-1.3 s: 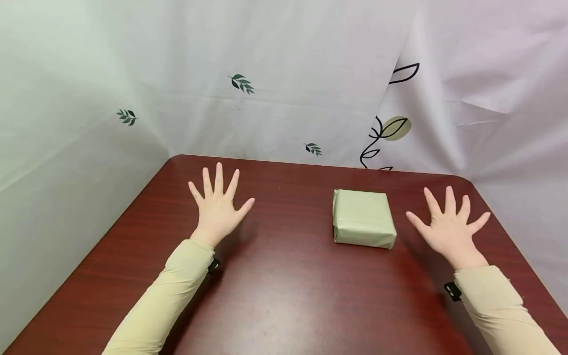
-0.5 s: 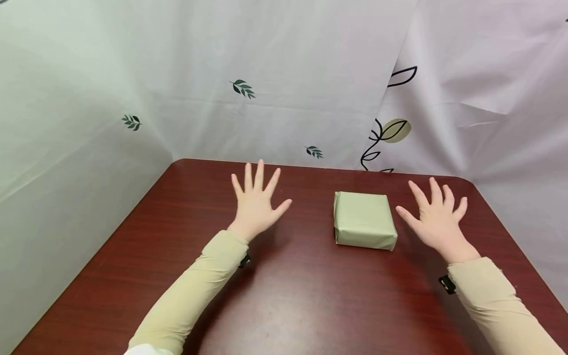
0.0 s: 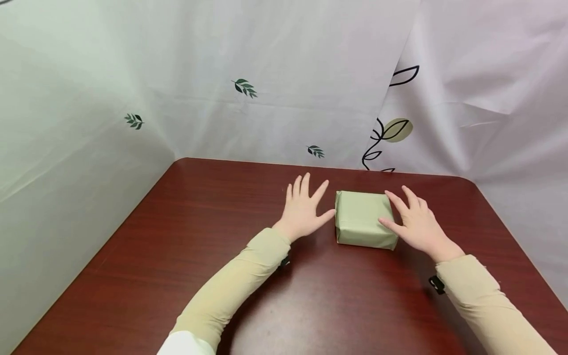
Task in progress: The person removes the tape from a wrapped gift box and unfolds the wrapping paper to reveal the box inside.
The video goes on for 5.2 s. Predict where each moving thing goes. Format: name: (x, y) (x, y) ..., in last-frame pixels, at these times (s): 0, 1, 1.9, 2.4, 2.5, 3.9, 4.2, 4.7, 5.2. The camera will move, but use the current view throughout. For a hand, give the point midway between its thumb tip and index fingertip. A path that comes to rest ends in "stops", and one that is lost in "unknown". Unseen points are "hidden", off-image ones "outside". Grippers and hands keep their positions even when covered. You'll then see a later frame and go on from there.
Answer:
gift box wrapped in light green paper: (365, 219) (365, 219) (364, 219) (369, 208) (370, 204) (366, 198) (364, 205) (359, 211) (357, 211)
left hand: (328, 196) (355, 225) (355, 232) (351, 224) (350, 220) (332, 192) (329, 188) (329, 190) (328, 197)
right hand: (383, 206) (371, 221) (374, 224) (380, 214) (383, 211) (395, 204) (392, 191) (384, 195) (383, 200)

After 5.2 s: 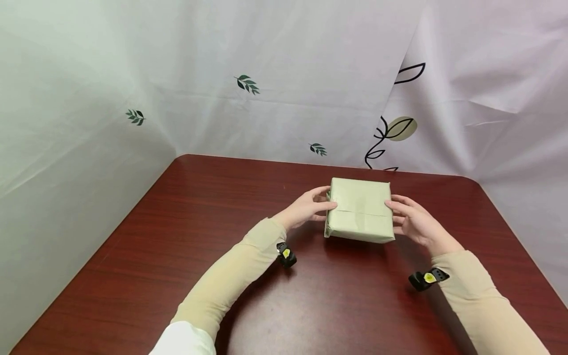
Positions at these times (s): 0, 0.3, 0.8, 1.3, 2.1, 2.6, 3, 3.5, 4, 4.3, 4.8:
left hand: (331, 195) (328, 198) (325, 200) (323, 201) (318, 184) (352, 196) (366, 215) (364, 222) stops
right hand: (386, 199) (380, 202) (376, 204) (378, 203) (391, 198) (386, 202) (376, 206) (374, 210) stops

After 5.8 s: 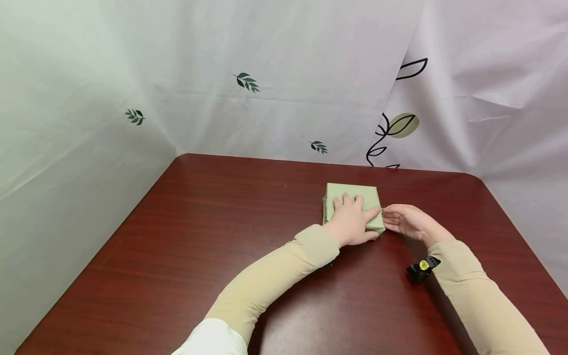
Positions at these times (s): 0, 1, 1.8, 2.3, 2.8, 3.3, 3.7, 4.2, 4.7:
left hand: (380, 222) (382, 224) (382, 224) (380, 220) (351, 208) (344, 208) (342, 209) (341, 219) (340, 228)
right hand: (382, 212) (393, 222) (399, 211) (383, 202) (375, 207) (373, 208) (371, 206) (363, 199) (355, 192)

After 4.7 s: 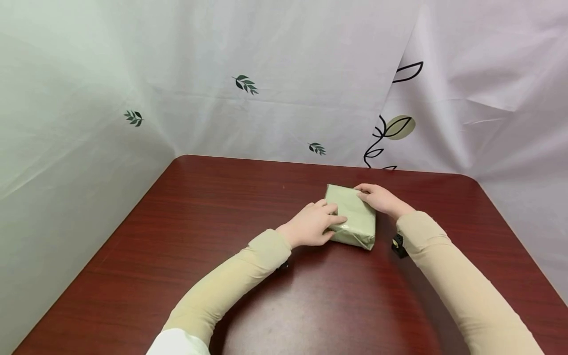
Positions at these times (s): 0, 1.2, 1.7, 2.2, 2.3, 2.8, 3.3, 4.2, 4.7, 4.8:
left hand: (338, 229) (350, 207) stops
right hand: (353, 193) (349, 189) (354, 185) (362, 192) (361, 199) (350, 212) (349, 211) (351, 212) (354, 209) (356, 210)

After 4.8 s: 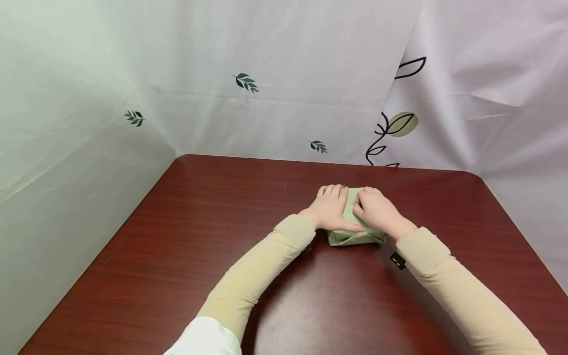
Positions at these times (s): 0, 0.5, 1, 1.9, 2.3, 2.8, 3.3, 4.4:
right hand: (358, 208) (367, 207) (375, 207) (381, 204) (379, 208) (385, 208) (392, 214) (379, 212)

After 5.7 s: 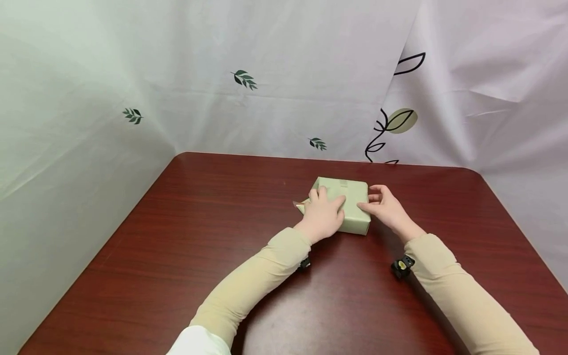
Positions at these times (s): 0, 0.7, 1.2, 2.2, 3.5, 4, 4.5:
left hand: (342, 203) (353, 206) (354, 207) (354, 208) (355, 207) (359, 199) (359, 200)
right hand: (363, 195) (370, 191) (369, 200) (368, 203) (373, 202) stops

